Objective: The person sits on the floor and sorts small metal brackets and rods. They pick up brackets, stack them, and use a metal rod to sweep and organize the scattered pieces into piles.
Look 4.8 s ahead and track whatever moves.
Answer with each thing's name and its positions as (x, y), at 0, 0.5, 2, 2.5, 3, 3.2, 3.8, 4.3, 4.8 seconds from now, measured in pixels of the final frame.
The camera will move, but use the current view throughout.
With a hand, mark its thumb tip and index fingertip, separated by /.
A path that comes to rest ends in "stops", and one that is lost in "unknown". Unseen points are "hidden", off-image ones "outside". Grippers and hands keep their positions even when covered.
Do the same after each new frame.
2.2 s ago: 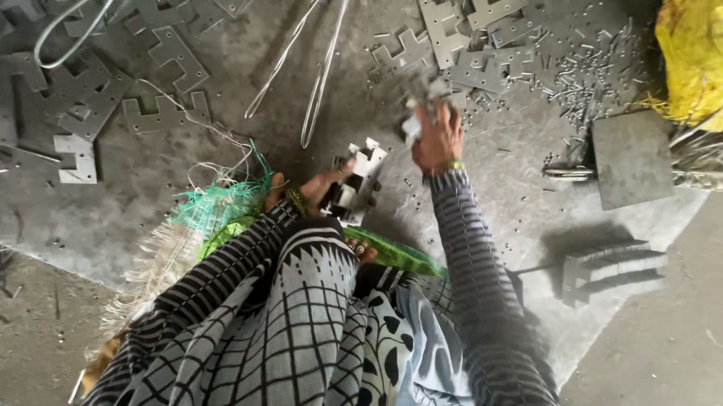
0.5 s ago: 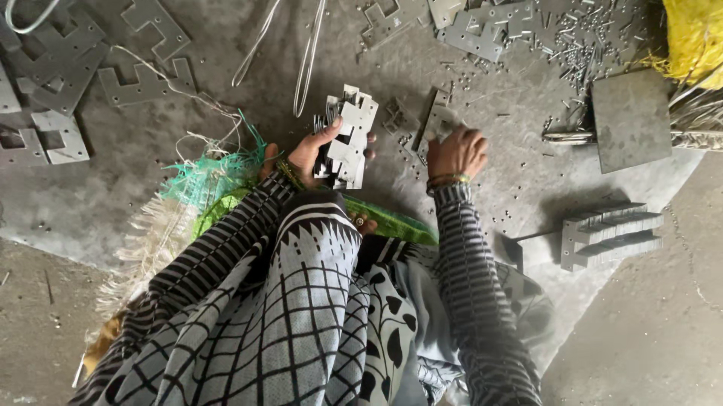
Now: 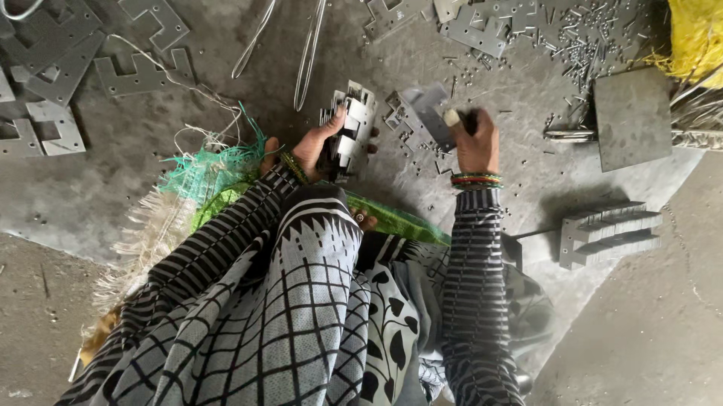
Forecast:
stack of notched metal brackets: (350, 131) (354, 139) (328, 134) (329, 135) (359, 144) (382, 120) (380, 130) (377, 127) (462, 166)
flat notched metal bracket: hidden hidden hidden hidden hidden hidden (214, 95) (281, 29) (281, 29)
left hand: (339, 116)/(367, 125) (345, 135)/(369, 136) (302, 108)/(344, 115) (302, 110)/(334, 119) (351, 124)/(369, 139) (365, 109)/(382, 108) (358, 149)/(361, 104) (353, 145)/(361, 101) (438, 199)/(439, 147)
right hand: (454, 121)/(459, 120) (403, 146)/(430, 123) (441, 128)/(449, 124) (482, 110)/(496, 102) (380, 142)/(391, 128) (370, 153)/(401, 126) (375, 157)/(428, 112) (375, 154)/(414, 111) (457, 196)/(494, 141)

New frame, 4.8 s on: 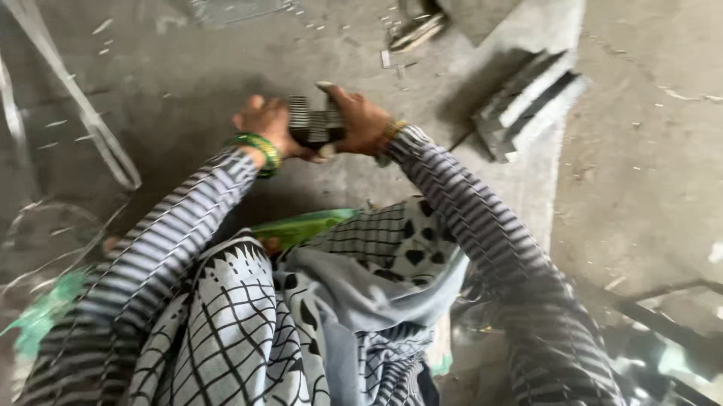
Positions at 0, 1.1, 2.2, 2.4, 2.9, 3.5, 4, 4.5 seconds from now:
stack of notched metal brackets: hidden hidden hidden hidden hidden (189, 167) (171, 186) (180, 188)
left hand: (317, 166)/(291, 117) (229, 189)/(219, 168) (200, 188)/(194, 174) (207, 187)/(204, 176) (214, 190)/(211, 180) (144, 167)/(177, 147) (159, 169)/(194, 164) (167, 161)/(199, 165)
right hand: (324, 153)/(320, 80) (454, 145)/(503, 102) (242, 24)/outside outside outside (228, 121)/(212, 94) (266, 114)/(276, 105) (289, 79)/(312, 71)

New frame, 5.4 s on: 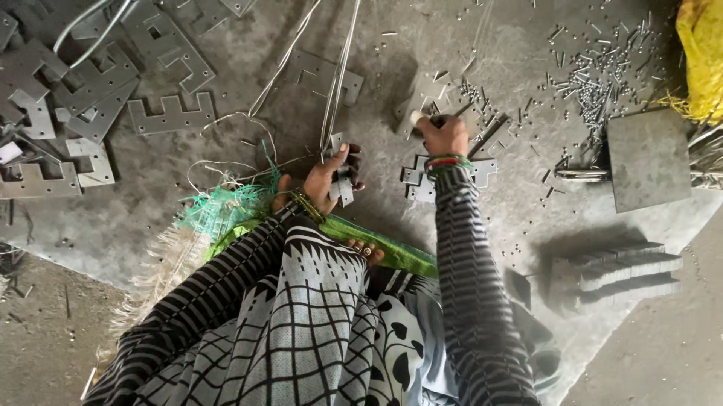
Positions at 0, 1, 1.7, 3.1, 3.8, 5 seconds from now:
stack of notched metal brackets: (339, 169) (352, 173) (353, 179) (363, 197) (361, 184) (368, 190)
left hand: (343, 146)/(360, 151) (349, 160)/(377, 161) (359, 175)/(376, 171) (363, 185)/(374, 201) (353, 153)/(381, 174) (364, 166)/(386, 177)
right hand: (411, 120)/(428, 131) (449, 143)/(441, 125) (465, 181)/(457, 161) (440, 188)/(456, 159) (464, 167)/(506, 175) (574, 133)/(591, 117)

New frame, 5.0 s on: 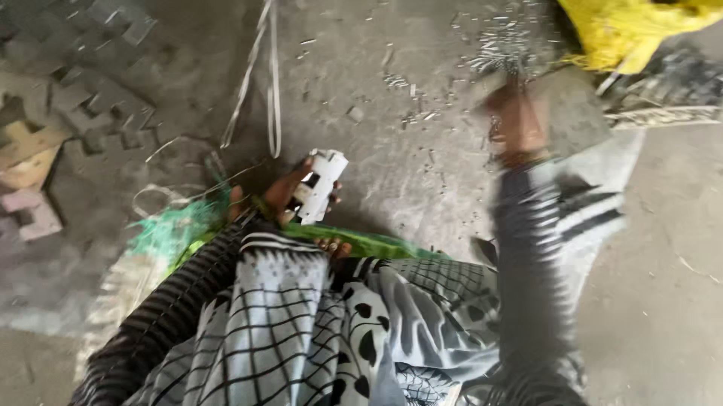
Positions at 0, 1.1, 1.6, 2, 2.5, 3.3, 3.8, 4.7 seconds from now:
stack of notched metal brackets: (320, 186) (278, 174) (285, 183) (283, 176) (336, 178) (349, 170) (348, 161) (537, 236)
left hand: (310, 164)/(336, 171) (256, 148)/(291, 152) (268, 157)/(298, 164) (266, 151)/(295, 160) (316, 148)/(337, 161) (327, 169)/(336, 156) (337, 166)/(338, 145) (481, 230)/(487, 199)
right hand: (496, 94)/(507, 76) (358, 191)/(362, 167) (474, 85)/(486, 79) (435, 177)/(434, 173) (368, 193)/(366, 175) (364, 184)/(388, 143) (362, 177)/(372, 147) (528, 257)/(538, 246)

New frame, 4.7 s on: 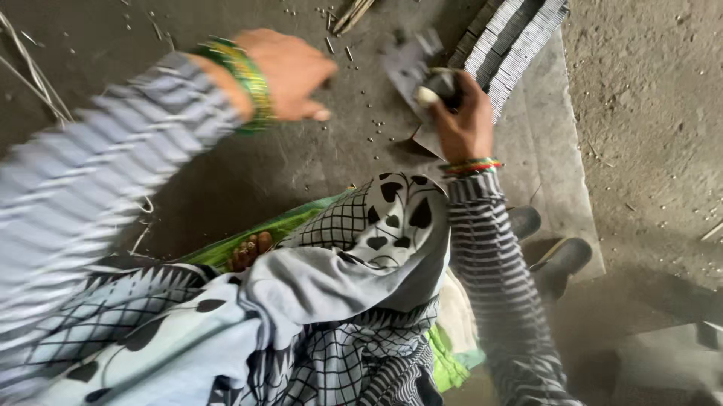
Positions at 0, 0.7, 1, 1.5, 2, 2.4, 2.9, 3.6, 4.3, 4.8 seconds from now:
stack of notched metal brackets: (420, 73) (462, 136) (459, 137) (457, 137) (455, 136) (453, 140) (449, 139) (453, 120) (463, 118) hidden
left hand: (321, 125)/(307, 86) (466, 105)/(452, 76) (460, 105)/(448, 82) (461, 104)/(450, 83) (457, 106)/(445, 83) (476, 80)/(465, 60) unknown
right hand: (428, 104)/(433, 82) (453, 146)/(466, 124) (453, 146)/(465, 123) (447, 143)/(462, 122) (448, 147)/(462, 122) (450, 149)/(461, 132) (452, 151)/(465, 130) (441, 123)/(510, 112) (452, 124)/(505, 106) (431, 126)/(475, 106)

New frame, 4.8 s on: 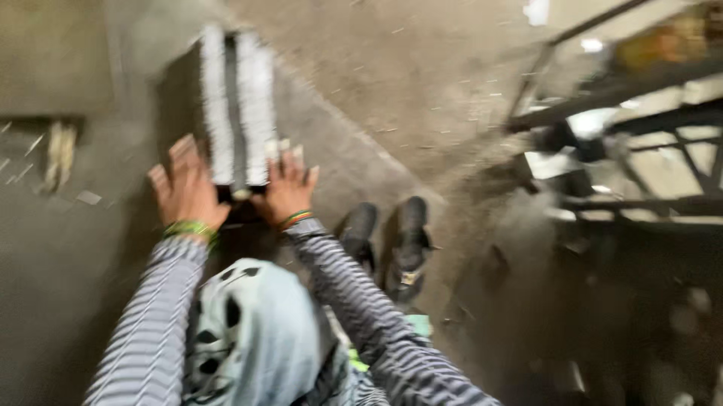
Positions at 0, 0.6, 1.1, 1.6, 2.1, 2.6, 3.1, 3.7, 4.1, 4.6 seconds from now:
long row of stacked metal brackets: (237, 111) (154, 142) (154, 142) (154, 142) (154, 142) (154, 142) (154, 142) (154, 142) (154, 142) hidden
left hand: (228, 207)/(188, 147) outside outside outside outside outside outside (48, 394)/(21, 374) (78, 390)/(66, 388) outside
right hand: (247, 200)/(267, 156) (97, 205)/(86, 139) (101, 371)/(71, 364) (95, 364)/(69, 351) (73, 377)/(44, 366) outside outside outside outside outside

